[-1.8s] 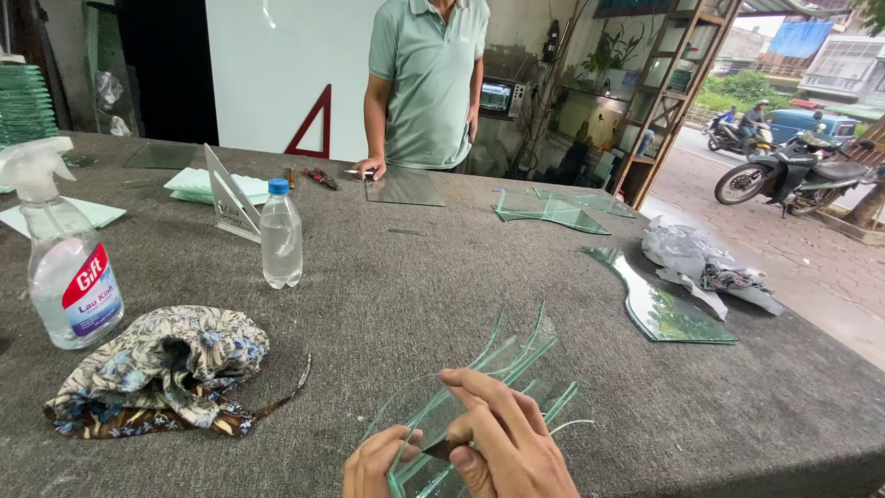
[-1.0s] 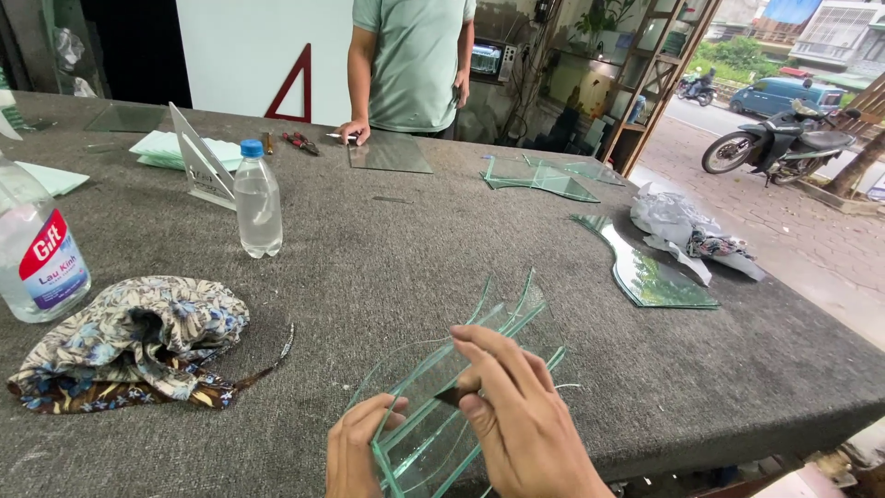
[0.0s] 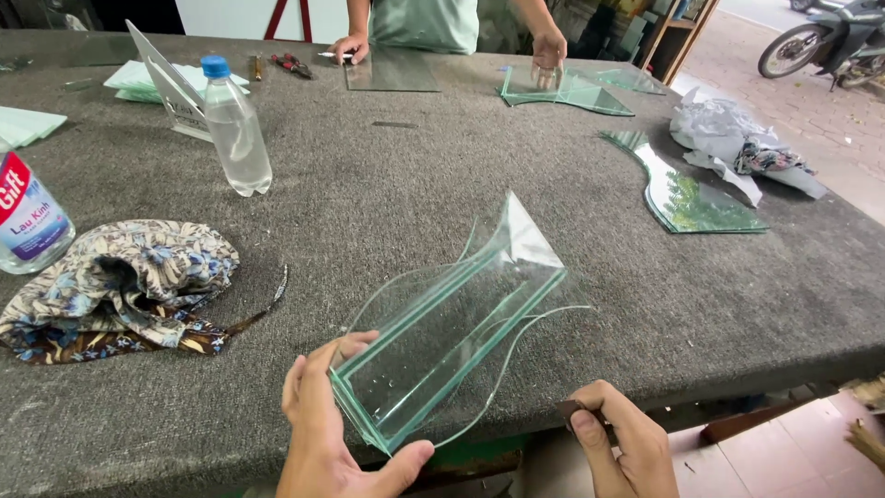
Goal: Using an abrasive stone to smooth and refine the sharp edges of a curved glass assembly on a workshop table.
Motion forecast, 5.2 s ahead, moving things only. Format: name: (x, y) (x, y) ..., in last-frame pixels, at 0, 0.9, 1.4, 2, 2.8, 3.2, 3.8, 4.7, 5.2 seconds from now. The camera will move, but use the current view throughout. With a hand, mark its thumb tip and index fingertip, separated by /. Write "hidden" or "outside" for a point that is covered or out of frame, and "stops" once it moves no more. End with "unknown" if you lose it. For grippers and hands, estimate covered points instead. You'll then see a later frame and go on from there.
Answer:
curved clear glass vase: (445, 332) (423, 319) (426, 317) (431, 321) (410, 369) (400, 363) stops
flat metal utility blade: (570, 412) (498, 368) (469, 374) (462, 379) (475, 381) (470, 393) (470, 385) stops
left hand: (425, 446)/(364, 350) (409, 410)/(312, 311) (401, 397)/(325, 314) (442, 421)/(357, 318) (410, 429)/(365, 340) (404, 417)/(373, 343) stops
right hand: (579, 411)/(571, 423) (509, 367)/(506, 375) (473, 376)/(477, 373) (463, 379)/(481, 384) (478, 376)/(490, 382) (474, 388)/(483, 390) (468, 385)/(486, 392) (466, 380)/(486, 393) (475, 385)/(484, 395)

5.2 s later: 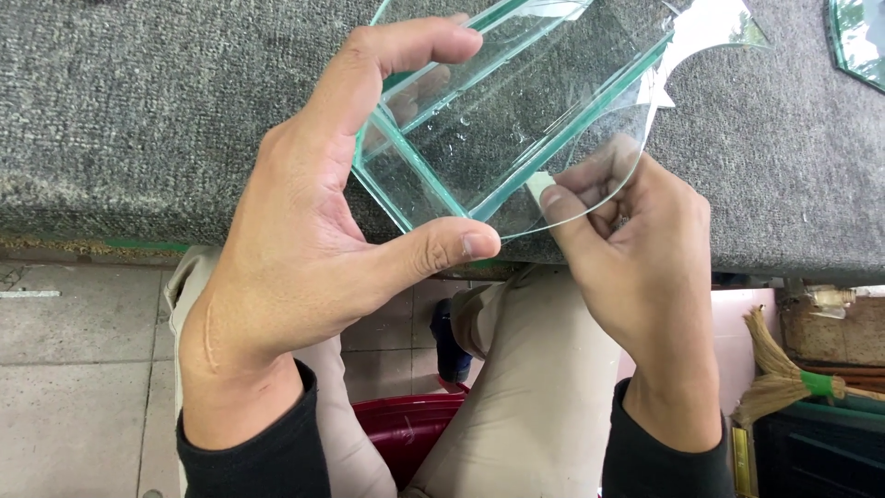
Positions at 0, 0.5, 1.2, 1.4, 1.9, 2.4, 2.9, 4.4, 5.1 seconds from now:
curved clear glass vase: (532, 94) (525, 93) (522, 87) (524, 83) (527, 82) (528, 78) (528, 78) (525, 76) (523, 72)
flat metal utility blade: (543, 190) (539, 197) (527, 207) (520, 213) (525, 206) (525, 208) (510, 219) (497, 231) (477, 267)
right hand: (554, 195)/(566, 212) (543, 196)/(566, 220) (538, 211)/(552, 235) (530, 220)/(543, 240) (534, 211)/(551, 233) (534, 216)/(552, 240) (517, 226)/(536, 252) (495, 240)/(523, 268) (482, 252)/(500, 278)

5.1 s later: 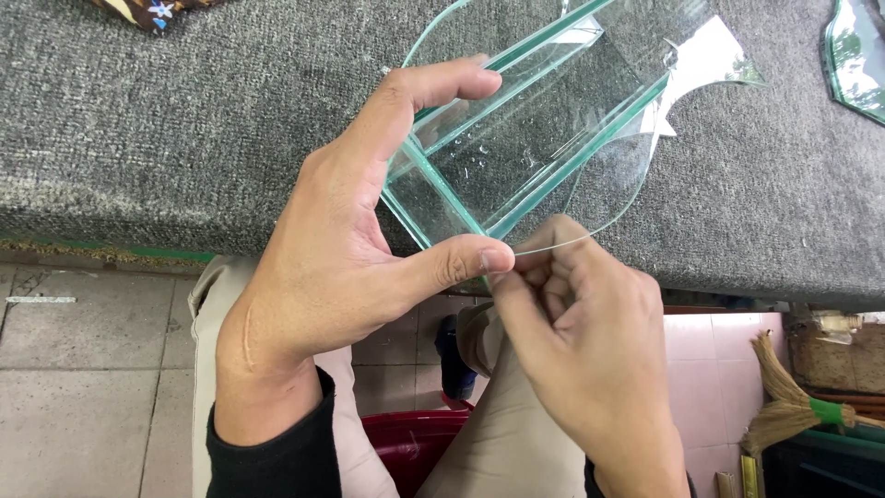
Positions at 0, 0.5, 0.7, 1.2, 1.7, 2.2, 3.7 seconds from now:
flat metal utility blade: (489, 282) (485, 284) (483, 285) (482, 285) (470, 289) (469, 292) (554, 236)
left hand: (518, 249)/(493, 89) (515, 249)/(491, 91) (515, 249)/(491, 91) (515, 249)/(491, 88) (517, 247)/(493, 89) (517, 251)/(493, 89) (474, 218)/(449, 61)
right hand: (495, 268)/(511, 293) (494, 272)/(518, 303) (489, 275)/(517, 308) (493, 276)/(523, 309) (483, 290)/(507, 315) (477, 292)/(490, 308) (554, 211)/(574, 236)

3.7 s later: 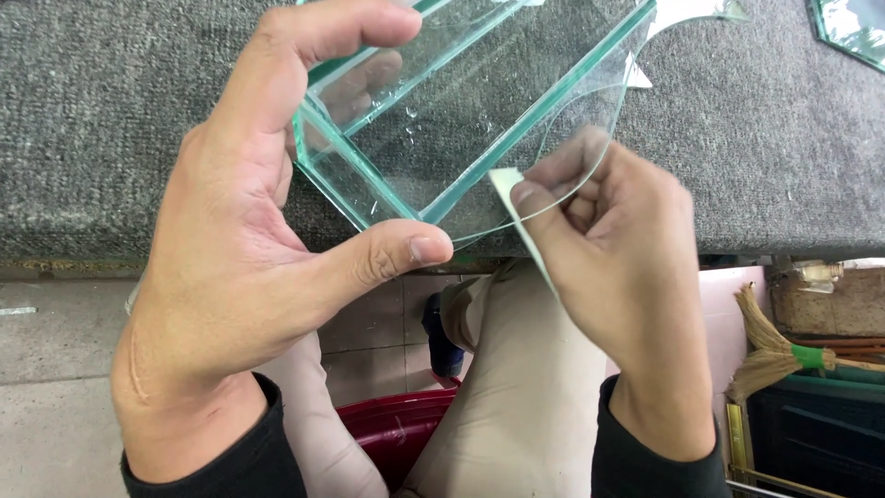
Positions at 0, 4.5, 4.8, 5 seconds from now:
curved clear glass vase: (477, 76) hidden (457, 89) (471, 93)
flat metal utility blade: (519, 214) (535, 162) (515, 197) (555, 203)
right hand: (517, 185)/(540, 213) (536, 170)/(562, 187) (514, 200)/(537, 210) (551, 195)/(576, 209)

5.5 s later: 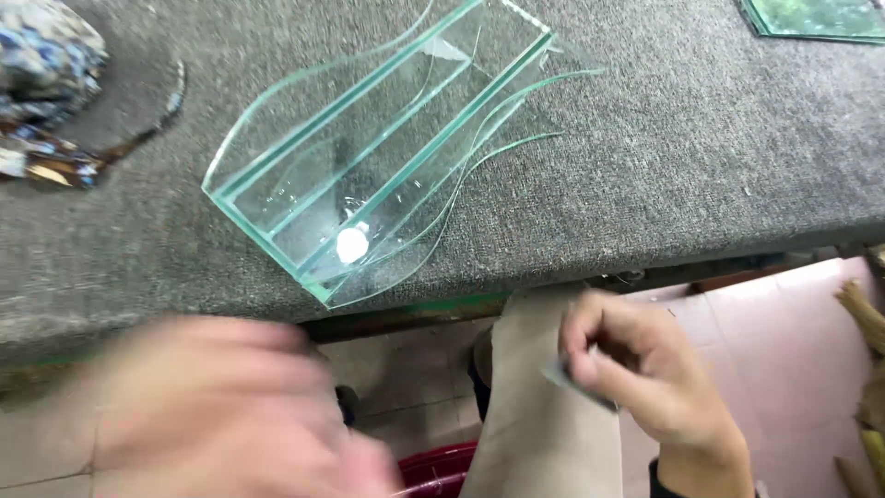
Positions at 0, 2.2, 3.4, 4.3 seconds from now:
flat metal utility blade: (578, 383) hidden hidden (321, 191)
left hand: (374, 422)/(339, 412) (471, 319)/(402, 257) (294, 268)/(277, 245) (259, 214)/(253, 223)
right hand: (569, 358)/(580, 369) (535, 396)/(526, 387) (388, 217)/(355, 224) (388, 168)/(363, 171)

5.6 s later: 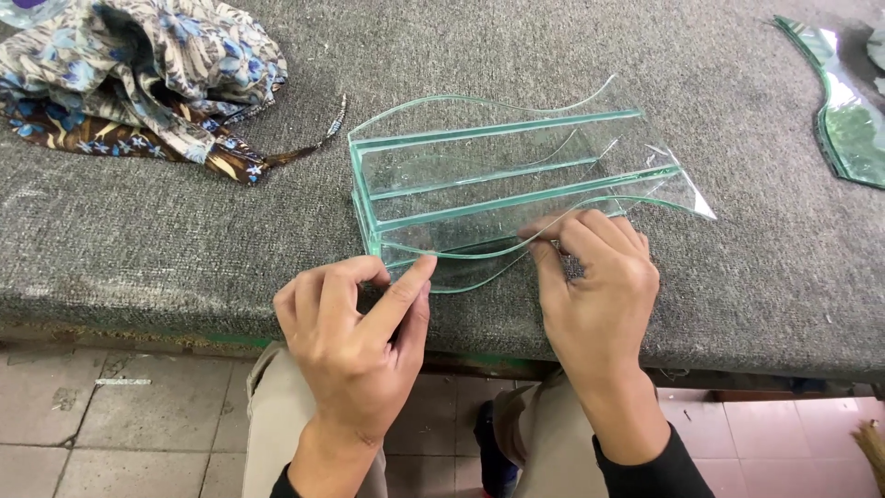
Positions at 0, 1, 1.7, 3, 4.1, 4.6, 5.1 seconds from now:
curved clear glass vase: (512, 187) (512, 187) (512, 187) (512, 187) (497, 189) (549, 264) (508, 263)
flat metal utility blade: (477, 248) (418, 261) (438, 277) (494, 339) (656, 436) (641, 379) (620, 360)
left hand: (422, 273)/(432, 258) (377, 274)/(363, 274) (426, 309)/(410, 289) (455, 351)/(418, 342) (432, 274)/(360, 134) (598, 442)/(529, 367) (486, 422)/(459, 331)
right hand: (539, 236)/(522, 236) (487, 242)/(462, 241) (496, 274)/(477, 273) (550, 356)/(537, 310) (656, 429)/(642, 411) (633, 365)/(627, 316) (613, 323)/(612, 307)

